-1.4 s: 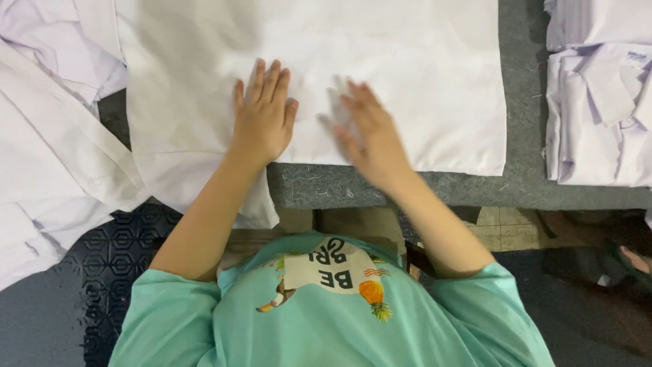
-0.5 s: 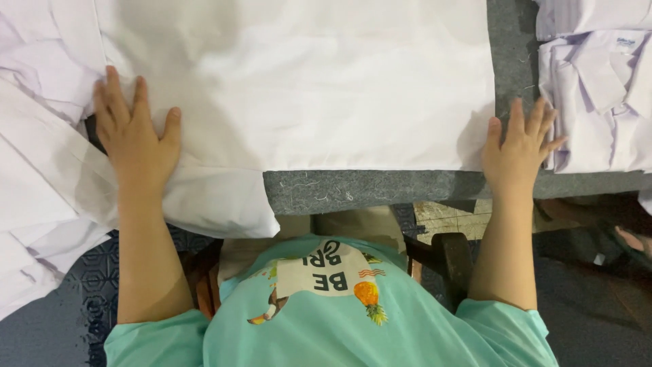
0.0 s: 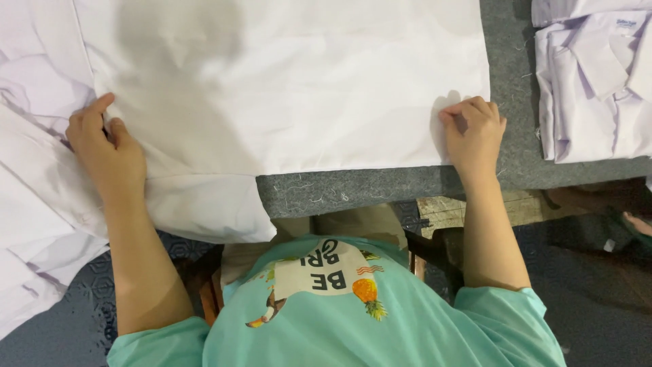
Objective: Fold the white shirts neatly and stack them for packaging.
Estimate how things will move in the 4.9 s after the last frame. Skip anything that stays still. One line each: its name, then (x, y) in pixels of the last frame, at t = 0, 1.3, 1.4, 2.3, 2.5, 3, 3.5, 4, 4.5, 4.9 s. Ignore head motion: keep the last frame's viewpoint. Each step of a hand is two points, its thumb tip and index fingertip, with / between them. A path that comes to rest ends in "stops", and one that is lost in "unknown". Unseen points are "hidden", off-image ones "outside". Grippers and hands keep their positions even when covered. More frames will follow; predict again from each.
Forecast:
white collared shirt with badge: (285, 66) (285, 66) (285, 66) (285, 66) (285, 66) (293, 71) (299, 79) (311, 64) (305, 62) (301, 61)
left hand: (110, 127)/(111, 97) (128, 136)/(125, 122) (129, 138)/(127, 123) (127, 138)/(126, 123) (132, 140)/(127, 127) (120, 134)/(102, 142) (139, 163)/(118, 190) (111, 124)/(121, 128) (123, 117)/(127, 134) (117, 111)/(128, 131)
right hand: (443, 115)/(446, 116) (532, 138)/(518, 138) (523, 140)/(509, 144) (488, 147)/(499, 157) (528, 140)/(522, 147) (479, 154)/(500, 185) (495, 169)/(512, 186) (338, 120)/(341, 115) (189, 69)/(181, 67) (142, 80)/(139, 84)

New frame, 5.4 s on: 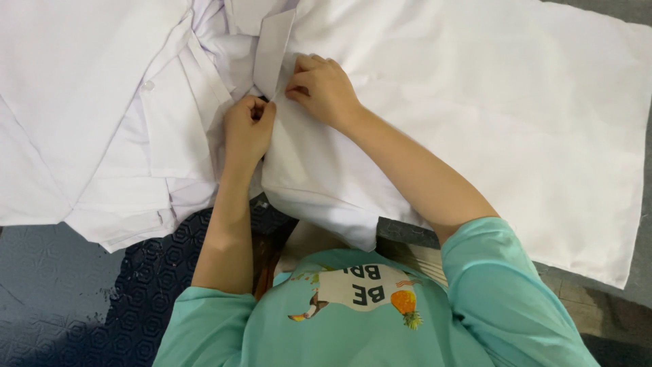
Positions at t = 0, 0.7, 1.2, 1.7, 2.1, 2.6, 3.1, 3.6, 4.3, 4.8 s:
white collared shirt with badge: (446, 100) (441, 99) (444, 102) (448, 104) (455, 111) (454, 108) (454, 108) (454, 108) (436, 112) (437, 108)
left hand: (272, 105)/(272, 114) (267, 107)/(269, 115) (266, 107)/(268, 117) (269, 108)/(271, 118) (268, 102)/(257, 93) (373, 98)/(359, 59) (371, 98)/(348, 53) (476, 49)/(461, 13) outside outside
right hand: (288, 91)/(290, 95) (293, 92)/(295, 99) (339, 78)/(341, 86) (358, 47)/(357, 52) (637, 93)/(618, 102) outside outside (485, 57)/(506, 23) (651, 31)/(650, 34) (648, 31)/outside

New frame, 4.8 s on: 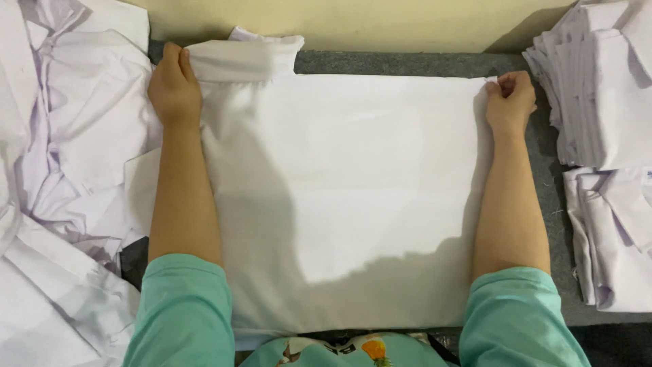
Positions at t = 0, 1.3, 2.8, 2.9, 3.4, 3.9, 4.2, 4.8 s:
white collared shirt with badge: (338, 189) (335, 199) (335, 199) (336, 199) (339, 199) (342, 200) (342, 200) (337, 203)
left hand: (181, 52)/(182, 65) (272, 86)/(231, 62) (197, 79)/(175, 68) (194, 76)/(176, 80) (183, 66)/(186, 69) (187, 68)/(189, 76) stops
right hand: (493, 85)/(499, 84) (498, 98)/(517, 84) (523, 85)/(530, 98) (511, 88)/(512, 99) (504, 85)/(508, 92) (503, 87)/(517, 82) (372, 117)/(364, 113) (383, 85)/(373, 85)

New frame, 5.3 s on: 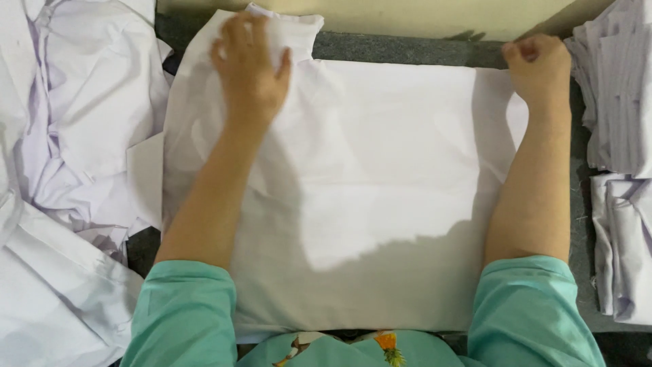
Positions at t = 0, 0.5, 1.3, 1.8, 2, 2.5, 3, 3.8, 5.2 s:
white collared shirt with badge: (348, 186) (353, 180) (354, 183) (357, 185) (358, 183) (359, 188) (360, 196) (360, 196) (347, 210)
left hand: (285, 52)/(266, 23) (368, 112)/(344, 72) (357, 97)/(331, 60) (306, 65)/(268, 36) (287, 52)/(251, 30) (279, 53)/(242, 28) (296, 114)/(276, 74) (259, 264)/(240, 225) (157, 314)/(155, 306)
right hand: (509, 45)/(515, 57) (528, 58)/(567, 84) (528, 62)/(537, 71) (537, 63)/(551, 73) (534, 58)/(537, 68) (523, 58)/(540, 70) (467, 107)/(499, 79) (475, 241)/(506, 206) (544, 283)/(551, 300)

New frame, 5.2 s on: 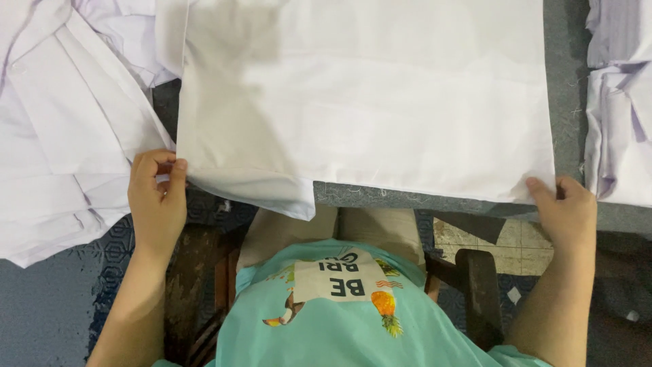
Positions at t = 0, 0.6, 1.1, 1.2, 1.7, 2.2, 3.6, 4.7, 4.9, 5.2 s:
white collared shirt with badge: (359, 76) (364, 71) (366, 70) (366, 70) (361, 71) (361, 71) (352, 65) (365, 23) (363, 23) (365, 32)
left hand: (179, 161)/(177, 157) (207, 62)/(212, 58) (215, 44)/(219, 50) (214, 43)/(216, 51) (140, 84)/(145, 100) (171, 138)/(167, 122) (174, 172)/(180, 184) (173, 24)/(182, 31) (159, 21)/(165, 32) (175, 66)/(185, 71)
right hand: (533, 182)/(537, 199) (548, 170)/(551, 172) (548, 164)/(549, 167) (548, 165)/(547, 169) (525, 152)/(529, 147) (518, 165)/(539, 148) (545, 176)/(543, 167) (551, 94)/(553, 100) (579, 89)/(580, 94) (543, 111)/(543, 115)

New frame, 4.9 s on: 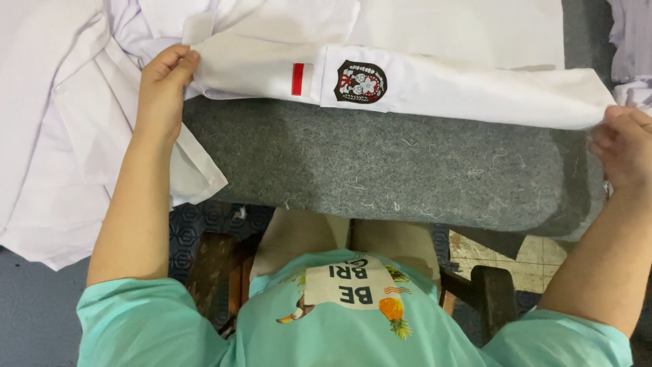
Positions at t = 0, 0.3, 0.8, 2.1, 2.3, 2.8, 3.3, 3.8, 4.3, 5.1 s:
white collared shirt with badge: (385, 49) (387, 57) (385, 60) (383, 69) (383, 69) (383, 69) (387, 74) (389, 72) (390, 65) (402, 72)
left hand: (195, 53)/(200, 63) (207, 92)/(215, 96) (205, 87)/(209, 94) (211, 111)/(188, 92) (322, 137)/(315, 106) (345, 133)/(343, 98) (226, 100)/(212, 88) (224, 115)/(211, 134) (232, 119)/(213, 143) (339, 135)/(326, 107)
right hand: (608, 112)/(610, 118) (569, 133)/(570, 138) (568, 127)/(573, 133) (565, 138)/(597, 132) (501, 119)/(527, 98) (485, 127)/(513, 101) (565, 152)/(572, 157) (467, 91)/(473, 82) (363, 54)/(367, 52) (337, 104)/(338, 105)

